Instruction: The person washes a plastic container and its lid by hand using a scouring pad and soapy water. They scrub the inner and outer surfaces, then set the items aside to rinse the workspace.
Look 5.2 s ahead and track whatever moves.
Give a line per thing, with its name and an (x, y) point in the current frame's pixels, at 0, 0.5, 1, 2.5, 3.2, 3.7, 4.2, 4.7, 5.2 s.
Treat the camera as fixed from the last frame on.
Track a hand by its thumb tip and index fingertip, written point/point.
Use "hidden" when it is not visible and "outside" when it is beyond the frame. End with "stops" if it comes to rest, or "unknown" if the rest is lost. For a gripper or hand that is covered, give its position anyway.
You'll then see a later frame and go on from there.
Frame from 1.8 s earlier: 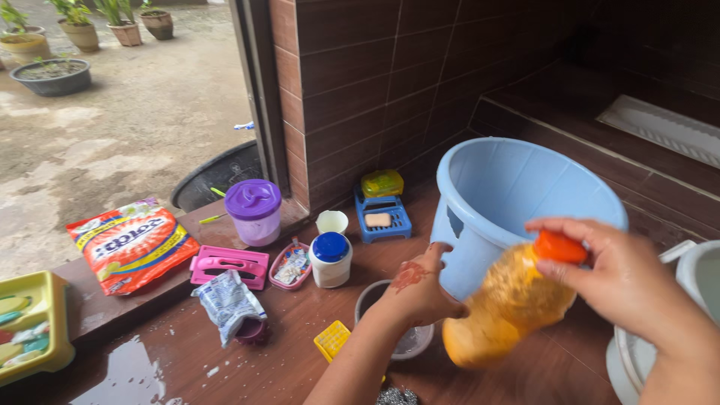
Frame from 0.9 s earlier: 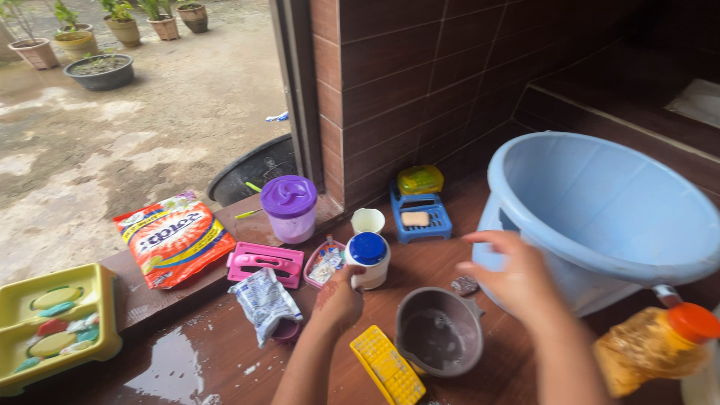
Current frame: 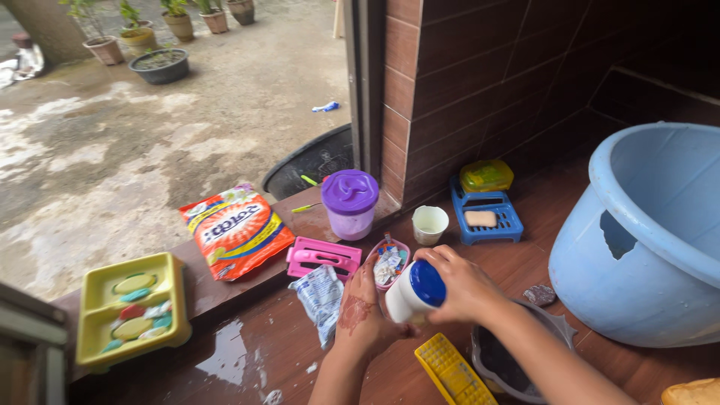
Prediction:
white jar with blue lid: (414, 291) (470, 316) (516, 319) (424, 287) (569, 320) (545, 291) (531, 270) (593, 309) (649, 344)
steel wool scouring pad: hidden hidden hidden (585, 365) (701, 274) (643, 267) (643, 309) (664, 260) (668, 215)
left hand: (416, 336)/(374, 249) (457, 345)/(455, 261) (489, 349)/(508, 258) (388, 245)/(398, 230) (560, 271)/(496, 242) (503, 239)/(500, 215) (507, 224)/(471, 206) (687, 303)/(546, 216) outside/(579, 237)
right hand: (428, 319)/(413, 252) (482, 334)/(472, 258) (529, 358)/(542, 260) (567, 348)/(606, 299) (668, 275)/(646, 237) (630, 247)/(603, 191) (616, 312)/(601, 278) (669, 245)/(674, 215) (719, 213)/(683, 196)

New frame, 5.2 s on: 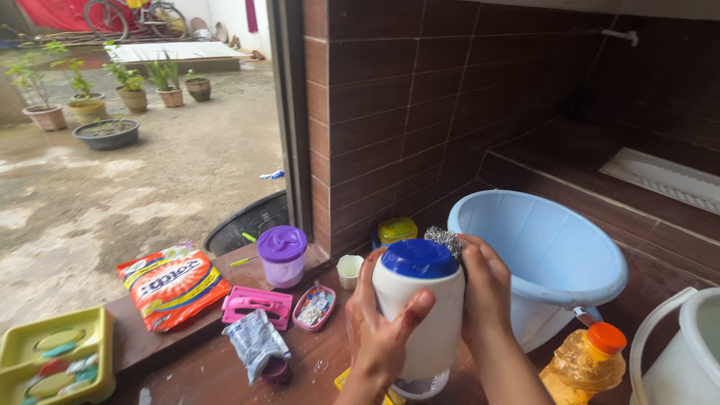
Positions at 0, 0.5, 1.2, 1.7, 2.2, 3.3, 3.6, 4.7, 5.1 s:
white jar with blue lid: (417, 306) (404, 309) (369, 308) (377, 294) (375, 311) (364, 296) (343, 283) (367, 310) (369, 294)
steel wool scouring pad: (443, 243) (442, 271) (388, 276) (404, 253) (396, 280) (414, 275) (393, 304) (398, 284) (414, 272)
left hand: (432, 296)/(395, 256) (380, 273)/(386, 275) (361, 263)/(357, 266) (343, 251)/(369, 258) (364, 264)/(374, 271) (372, 272)/(291, 260) (311, 258)/(320, 253) (366, 301)/(353, 275) (389, 330)/(354, 253)
right hand: (463, 241)/(450, 233) (457, 265)/(445, 249) (384, 284)/(381, 263) (411, 255)/(400, 240) (387, 280)/(393, 259) (423, 283)/(417, 268) (391, 309)/(403, 288) (384, 286)/(391, 269) (406, 282)/(404, 265)

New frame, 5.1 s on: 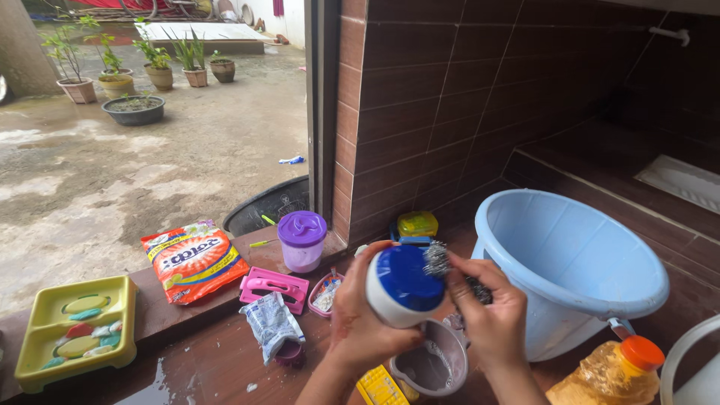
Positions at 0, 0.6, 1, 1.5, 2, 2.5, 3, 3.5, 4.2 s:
white jar with blue lid: (403, 287) (400, 296) (394, 299) (396, 312) (399, 318) (398, 315) (363, 340) (353, 326) (358, 332)
steel wool scouring pad: (450, 268) (427, 296) (441, 284) (416, 287) (420, 292) (459, 344) hidden hidden hidden
left hand: (421, 326)/(389, 243) (419, 316)/(393, 251) (420, 316)/(404, 259) (423, 311)/(392, 263) (426, 320)/(400, 266) (418, 340)/(378, 269) (374, 339)/(347, 305) (366, 342)/(343, 297) (370, 354)/(355, 301)
right hand: (441, 278)/(439, 260) (428, 304)/(429, 286) (435, 295)/(437, 279) (420, 299)/(417, 280) (416, 300)/(416, 286) (471, 334)/(474, 325) (464, 344)/(457, 338) (398, 301)/(385, 309) (388, 306)/(379, 309)

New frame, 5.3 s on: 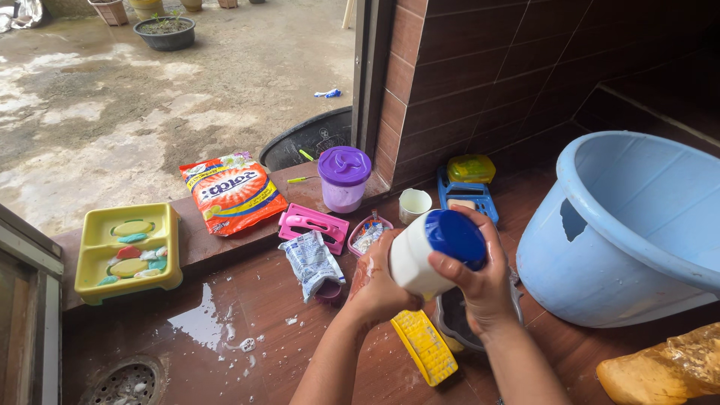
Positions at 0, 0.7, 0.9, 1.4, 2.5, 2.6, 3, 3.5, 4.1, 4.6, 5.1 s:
white jar with blue lid: (435, 254) (444, 265) (437, 259) (380, 262) (608, 348) (614, 363) (593, 382) (605, 389) stops
yellow scrub brush: (424, 345) (424, 345) (424, 345) (424, 345) (424, 345) (424, 345) (424, 345) (424, 345) (419, 331) (394, 335) (389, 337)
left hand: (420, 304)/(405, 238) (429, 288)/(416, 240) (419, 287)/(405, 240) (397, 299)/(363, 266) (554, 382)/(520, 301) (555, 389)/(522, 316) (475, 294)/(447, 255) (417, 277)/(421, 275) (383, 294)/(393, 275) (372, 295)/(376, 269) (386, 305)/(375, 277)
right hand: (429, 263)/(448, 213) (466, 243)/(479, 238) (485, 244)/(474, 237) (480, 268)/(464, 265) (579, 354)/(606, 288) (591, 367)/(613, 308) (587, 364)/(613, 330) (469, 285)/(466, 267) (403, 369)/(407, 321) (411, 334)/(403, 316) (387, 328)/(387, 307)

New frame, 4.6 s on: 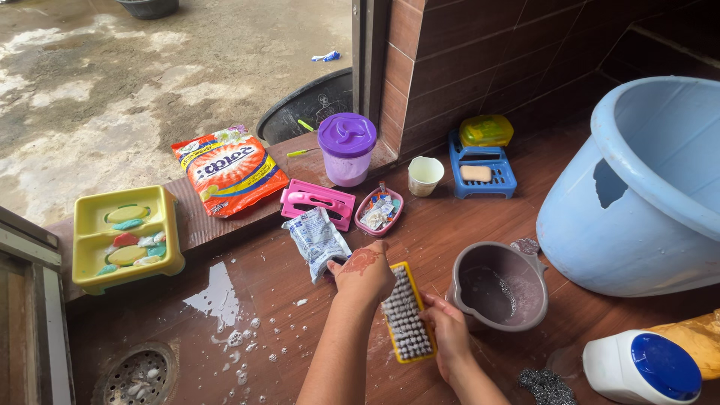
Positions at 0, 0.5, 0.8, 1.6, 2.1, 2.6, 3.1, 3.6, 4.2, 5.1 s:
yellow scrub brush: (406, 313) (401, 316) (401, 314) (406, 278) (366, 289) stops
purple container with lid: (347, 149) (347, 149) (347, 149) (347, 149) (347, 149) (347, 149) (347, 149) (347, 149) (347, 149) (367, 179)
left hand: (381, 277)/(384, 248) (396, 287)/(383, 256) (392, 282)/(383, 251) (395, 271)/(383, 241) (398, 251)/(387, 224) (382, 227)/(387, 213) (385, 239)/(379, 210) (355, 160)/(339, 117) (332, 174)/(318, 134) (372, 195)/(321, 145)
right hand: (424, 313)/(414, 294) (399, 311)/(398, 287) (405, 316)/(397, 287) (400, 308)/(403, 277) (413, 260)/(412, 255) (430, 252)/(424, 223) (416, 248)/(410, 233) (410, 181)/(436, 149) (358, 175)/(358, 134) (370, 158)/(368, 140)

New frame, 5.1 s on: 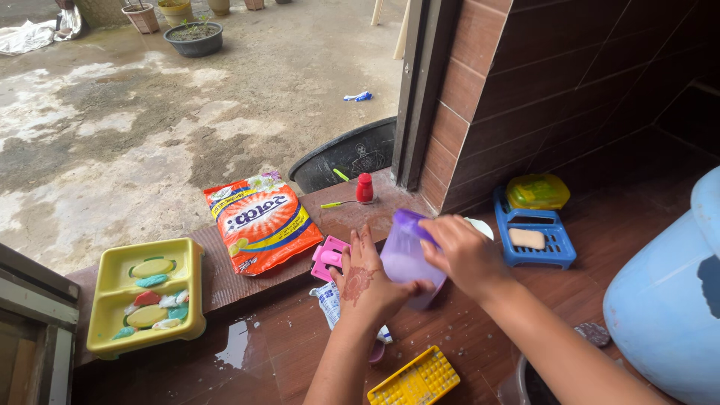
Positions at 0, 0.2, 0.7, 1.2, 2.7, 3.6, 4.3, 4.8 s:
purple container with lid: (414, 259) (436, 277) (588, 292) (667, 341) (633, 344) (626, 329) (631, 375) (598, 352)
left hand: (424, 287)/(366, 223) (466, 320)/(414, 240) (619, 394)/(578, 244) outside (572, 400)/(658, 375) outside/(674, 376) outside outside
right hand: (424, 245)/(423, 224) (461, 281)/(455, 247) outside/(612, 272) outside unknown

